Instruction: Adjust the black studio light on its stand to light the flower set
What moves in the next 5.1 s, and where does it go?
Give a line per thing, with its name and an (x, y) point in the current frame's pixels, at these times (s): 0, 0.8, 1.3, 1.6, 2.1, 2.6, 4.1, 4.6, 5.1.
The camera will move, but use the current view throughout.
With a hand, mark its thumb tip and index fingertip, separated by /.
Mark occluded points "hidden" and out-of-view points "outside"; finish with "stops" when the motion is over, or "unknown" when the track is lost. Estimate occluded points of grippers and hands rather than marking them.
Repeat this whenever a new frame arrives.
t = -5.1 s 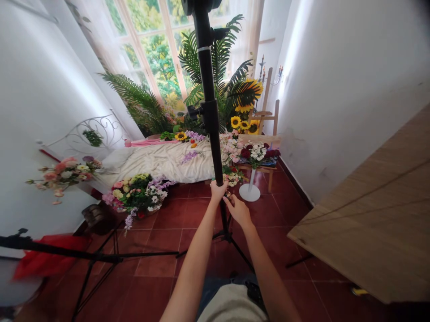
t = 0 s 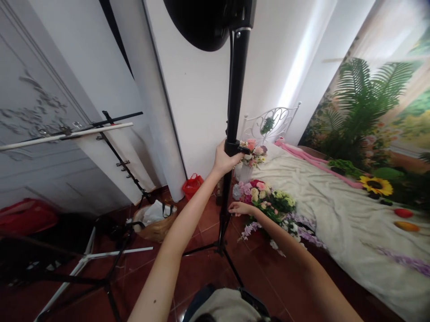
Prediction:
black dome lamp on stand: (232, 139) (231, 140) (230, 139) (231, 139) (230, 139) (230, 139) (226, 174) stops
left hand: (243, 153)/(238, 146) (244, 152)/(237, 145) (244, 152)/(238, 147) (244, 152)/(237, 147) (245, 151)/(238, 148) (244, 152)/(238, 148) (234, 203)/(230, 199) stops

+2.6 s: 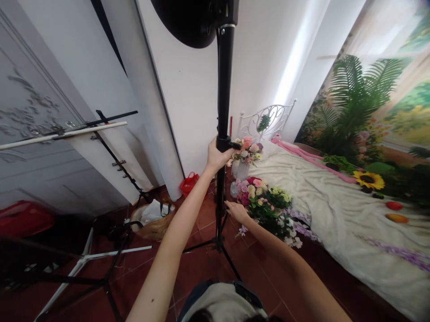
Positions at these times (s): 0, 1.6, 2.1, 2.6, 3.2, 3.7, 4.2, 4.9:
black dome lamp on stand: (223, 136) (220, 171) stops
left hand: (235, 148)/(229, 144) (228, 199)/(224, 196) stops
right hand: (228, 210)/(225, 203) (238, 230)/(235, 231) (228, 205)/(227, 211) (230, 205)/(229, 207) (231, 208)/(228, 205) (228, 200)/(226, 209) (229, 203)/(228, 207) (228, 205)/(228, 207)

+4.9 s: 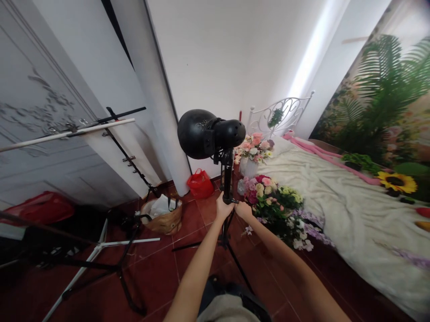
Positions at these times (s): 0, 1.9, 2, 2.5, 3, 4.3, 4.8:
black dome lamp on stand: (228, 172) (209, 163) stops
left hand: (234, 201)/(231, 198) outside outside unknown

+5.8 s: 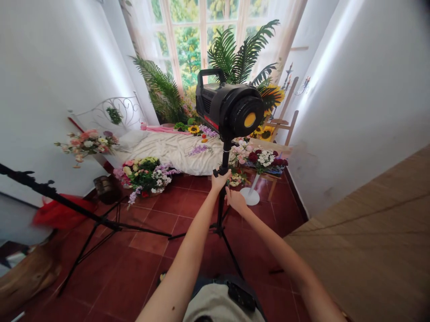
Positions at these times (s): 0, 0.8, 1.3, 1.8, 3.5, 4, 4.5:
left hand: (231, 171)/(229, 171) (230, 171)/(228, 172) (230, 171)/(228, 172) (230, 171)/(228, 172) (193, 217)/(195, 220) unknown

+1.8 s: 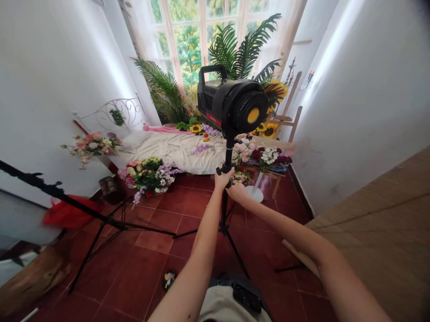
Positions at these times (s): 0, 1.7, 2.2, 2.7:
left hand: (234, 169)/(231, 170) (198, 215)/(199, 219) unknown

